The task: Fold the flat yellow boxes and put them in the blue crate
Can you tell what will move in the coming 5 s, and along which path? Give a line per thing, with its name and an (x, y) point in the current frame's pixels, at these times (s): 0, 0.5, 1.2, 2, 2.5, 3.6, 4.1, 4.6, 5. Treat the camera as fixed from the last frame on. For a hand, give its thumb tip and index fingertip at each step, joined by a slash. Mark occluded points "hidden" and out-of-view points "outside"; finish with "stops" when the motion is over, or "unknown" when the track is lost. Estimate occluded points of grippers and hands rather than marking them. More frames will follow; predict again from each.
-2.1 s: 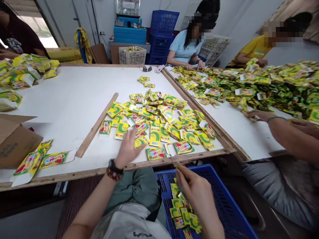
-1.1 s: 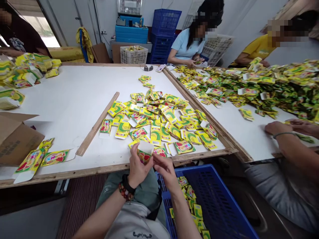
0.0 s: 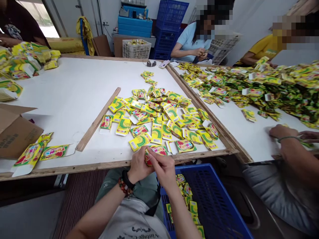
small yellow box: (149, 157) (189, 176) hidden hidden hidden hidden hidden hidden hidden
small yellow box: (140, 141) (143, 140) (158, 157) (153, 158) (150, 156) (155, 158) (163, 162) (162, 160) (154, 155)
left hand: (154, 161)/(150, 151) (145, 151)/(142, 140) (158, 161)/(151, 142) (158, 163)/(152, 147) (157, 163)/(152, 148) (153, 159)/(143, 143) (155, 169)/(154, 156) (157, 168)/(155, 154) (156, 165)/(151, 146)
right hand: (149, 157)/(145, 148) (197, 170)/(197, 162) (158, 146)/(153, 142) (152, 156)/(150, 147) (148, 158)/(147, 146) (156, 161)/(150, 151) (154, 163)/(154, 151) (152, 157)/(151, 152) (151, 157)/(148, 148)

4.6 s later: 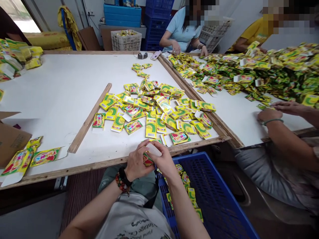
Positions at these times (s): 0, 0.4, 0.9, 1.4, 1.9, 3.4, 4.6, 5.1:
small yellow box: (119, 123) (119, 123) (119, 123) (116, 122) (142, 150) (168, 167) hidden hidden
small yellow box: (133, 127) (133, 127) (133, 127) (133, 127) (133, 127) (133, 127) (148, 155) (173, 169)
left hand: (153, 162)/(149, 149) (151, 160)/(145, 142) (150, 161)/(148, 146) (113, 126)/(119, 126) (146, 154)/(137, 138) (150, 150)/(148, 137) (154, 162)/(145, 144) (120, 142)/(129, 134)
right hand: (145, 152)/(144, 148) (145, 152)/(142, 143) (142, 157)/(138, 145) (162, 159)/(160, 149) (141, 157)/(142, 139) (164, 163)/(162, 155) (148, 150)/(145, 143) (170, 164)/(169, 155)

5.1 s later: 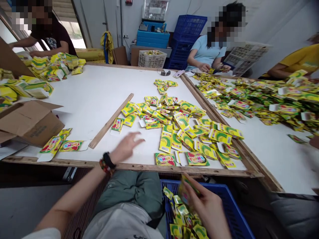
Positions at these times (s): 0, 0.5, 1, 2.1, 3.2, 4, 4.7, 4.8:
small yellow box: (118, 125) (119, 123) (127, 146) (160, 165) hidden hidden hidden hidden
small yellow box: (196, 158) (196, 158) (196, 158) (196, 158) (190, 149) (159, 164) (160, 168) (161, 165)
left hand: (135, 147)/(144, 141) (122, 128)/(127, 130) (126, 148)/(131, 141) (164, 173)/(158, 155) (172, 172)/(172, 163) (165, 172)/(158, 155) (163, 170)/(160, 158) (164, 171)/(161, 159)
right hand: (183, 182)/(182, 173) (163, 175)/(161, 164) (152, 176)/(151, 164) (159, 163)/(158, 153) (190, 144)/(188, 147) (158, 166)/(155, 156) (157, 163)/(155, 154) (157, 163)/(154, 153)

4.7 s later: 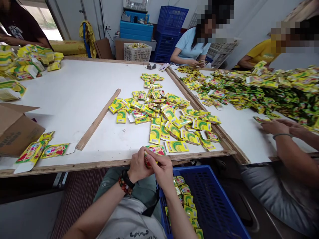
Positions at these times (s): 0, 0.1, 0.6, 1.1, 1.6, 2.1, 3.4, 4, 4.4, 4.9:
small yellow box: (176, 147) (176, 147) (176, 147) (176, 147) (177, 144) (150, 153) (171, 177) hidden hidden hidden
small yellow box: (155, 135) (155, 135) (155, 135) (155, 135) (155, 135) (155, 135) (155, 135) (142, 146) (144, 151) (150, 158)
left hand: (154, 162)/(149, 151) (154, 162)/(150, 151) (154, 159)/(153, 150) (157, 160)/(155, 148) (154, 157)/(154, 147) (154, 160)/(147, 142) (156, 166)/(150, 150) (148, 146)/(141, 132) (152, 156)/(141, 142) (155, 161)/(150, 149)
right hand: (147, 156)/(144, 148) (146, 155)/(144, 147) (144, 156)/(140, 148) (185, 158)/(182, 151) (171, 145)/(170, 146) (153, 151)/(153, 139) (166, 161)/(167, 157) (144, 156)/(144, 143) (149, 153)/(142, 148) (148, 156)/(147, 145)

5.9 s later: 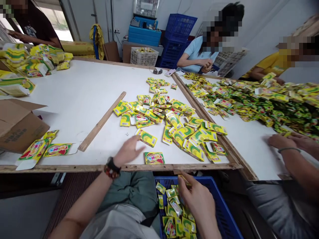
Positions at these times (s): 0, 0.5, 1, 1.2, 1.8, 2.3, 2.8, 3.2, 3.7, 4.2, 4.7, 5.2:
small yellow box: (147, 137) (151, 135) (155, 160) (156, 161) (151, 158) hidden hidden hidden hidden hidden hidden hidden
small yellow box: (154, 158) (154, 158) (154, 158) (154, 158) (154, 158) (154, 158) (156, 156) (158, 165) (156, 160) (184, 177) hidden hidden
small yellow box: (193, 149) (193, 149) (193, 149) (193, 149) (193, 149) (193, 149) (193, 149) (193, 149) (193, 149) (193, 149) (181, 147) (153, 162)
left hand: (144, 147)/(142, 139) (141, 143)/(143, 130) (153, 165)/(148, 146) (153, 167)/(149, 148) (153, 166)/(150, 151) (143, 152)/(142, 143) (153, 157)/(151, 147) (158, 167)/(153, 155) (158, 168)/(151, 151) (162, 176)/(155, 153) (161, 163)/(154, 145) (156, 166)/(152, 153)
right hand: (175, 174)/(174, 168) (146, 138)/(149, 126) (152, 156)/(149, 151) (151, 160)/(148, 151) (146, 157)/(141, 147) (171, 166)/(173, 157) (156, 157)/(151, 146) (156, 160)/(158, 145) (155, 157)/(152, 150) (179, 159)/(180, 157) (182, 147)/(179, 143) (153, 156)/(152, 144)

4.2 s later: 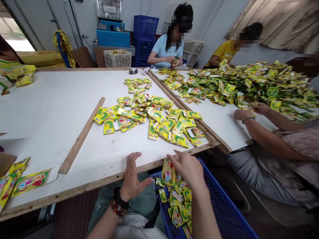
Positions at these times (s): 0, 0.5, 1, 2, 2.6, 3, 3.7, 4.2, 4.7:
small yellow box: (178, 139) (165, 142) (141, 165) (143, 164) (145, 163) (140, 160) (179, 186) hidden hidden
small yellow box: hidden (178, 132) (178, 132) (178, 132) (178, 132) (178, 132) (178, 132) (175, 143) (141, 153)
left hand: (152, 176)/(141, 155) (149, 164)/(139, 148) (146, 167)/(139, 155) (149, 168)/(144, 154) (151, 169)/(145, 154) (147, 166)/(145, 154) (156, 176)/(148, 154) (147, 164)/(146, 154) (143, 159)/(140, 148)
right hand: (165, 154)/(167, 151) (165, 142)/(163, 138) (139, 159)/(138, 147) (143, 158)/(139, 151) (146, 155)/(142, 150) (140, 162)/(136, 154) (171, 166)/(170, 162) (165, 139)/(169, 131) (145, 150)/(145, 139)

